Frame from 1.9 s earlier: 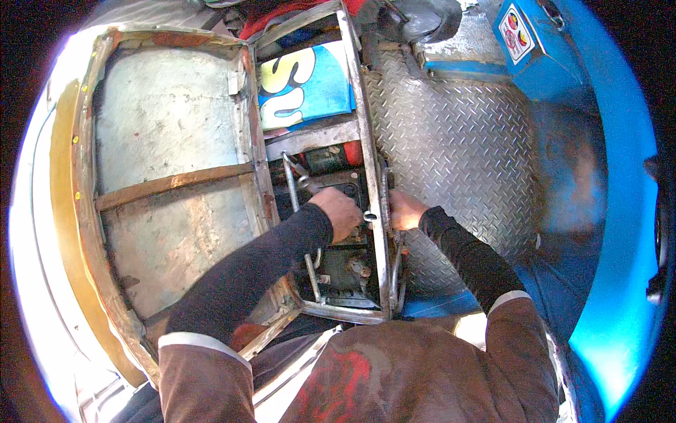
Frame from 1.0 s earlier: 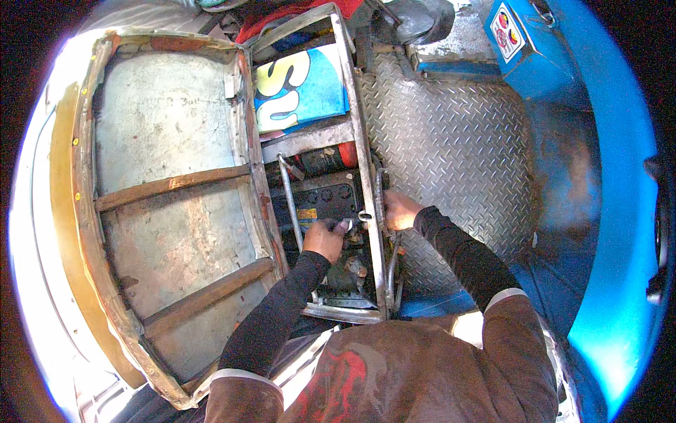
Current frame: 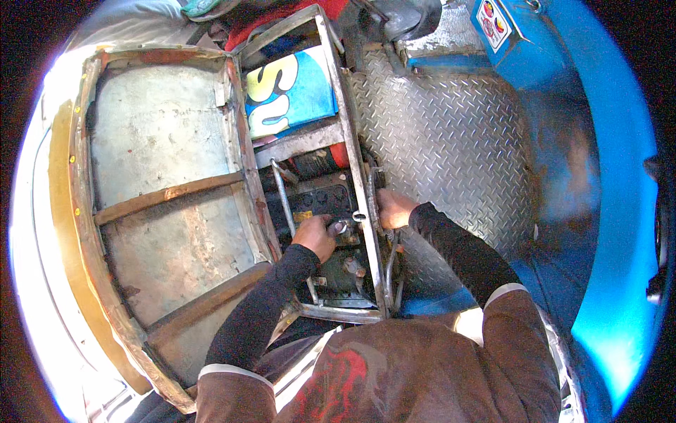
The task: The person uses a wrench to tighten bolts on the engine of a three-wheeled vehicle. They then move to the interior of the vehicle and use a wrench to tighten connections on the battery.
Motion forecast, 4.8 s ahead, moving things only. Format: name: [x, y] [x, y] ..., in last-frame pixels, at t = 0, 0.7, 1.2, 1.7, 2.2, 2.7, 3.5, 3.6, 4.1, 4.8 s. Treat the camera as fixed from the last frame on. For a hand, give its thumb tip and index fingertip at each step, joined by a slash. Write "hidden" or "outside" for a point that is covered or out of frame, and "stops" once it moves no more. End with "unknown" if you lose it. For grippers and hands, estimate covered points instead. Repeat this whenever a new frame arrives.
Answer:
silver ring wrench: [325, 231] [309, 223] [330, 232] [320, 193] [327, 232] [322, 229] [326, 230] [329, 233] [332, 235] [316, 196]
right hand: [380, 216]/[379, 208] [376, 220]/[375, 211] [378, 217]/[378, 211] [378, 216]/[376, 208] [367, 223]/[369, 210] [374, 221]/[376, 210] [369, 222]/[371, 211] [369, 222]/[370, 209] [377, 218]/[374, 211] [379, 221]/[375, 212]

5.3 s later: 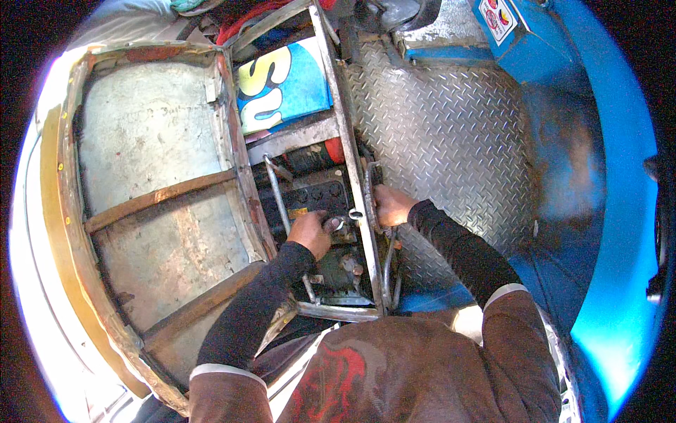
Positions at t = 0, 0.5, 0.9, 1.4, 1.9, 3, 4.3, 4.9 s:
silver ring wrench: [320, 228] [327, 229] [306, 199] [325, 224] [330, 229] [310, 219] [304, 362] [322, 395]
left hand: [333, 222]/[324, 215] [335, 219]/[322, 222] [329, 223]/[327, 220] [337, 221]/[326, 220] [338, 219]/[324, 230] [326, 216]/[321, 213] [308, 370]/[308, 356] [337, 390]/[332, 388]
right hand: [378, 216]/[374, 207] [378, 216]/[375, 206] [373, 217]/[373, 209] [372, 217]/[374, 205] [374, 214]/[371, 204] [369, 214]/[366, 193] outside outside

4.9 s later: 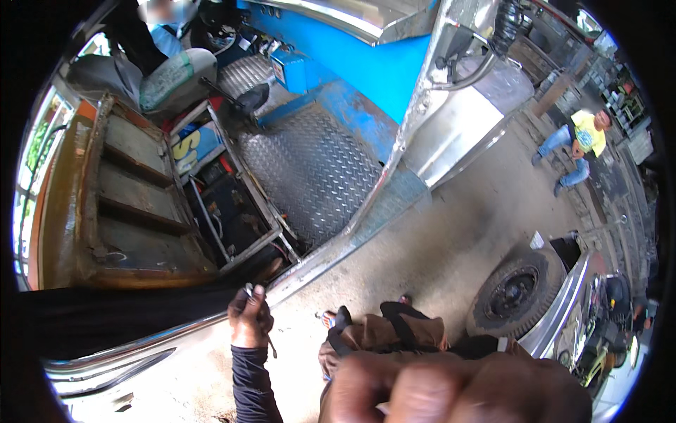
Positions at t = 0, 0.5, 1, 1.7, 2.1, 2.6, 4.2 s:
silver ring wrench: [257, 312] [409, 258] [501, 197] [557, 139] [598, 190] hidden [644, 213]
left hand: [267, 284]/[264, 295] [421, 232]/[413, 239] [515, 199]/[503, 208] [561, 145]/[558, 145] [585, 146]/[583, 147] [606, 173]/[603, 173] [636, 189]/[634, 188]

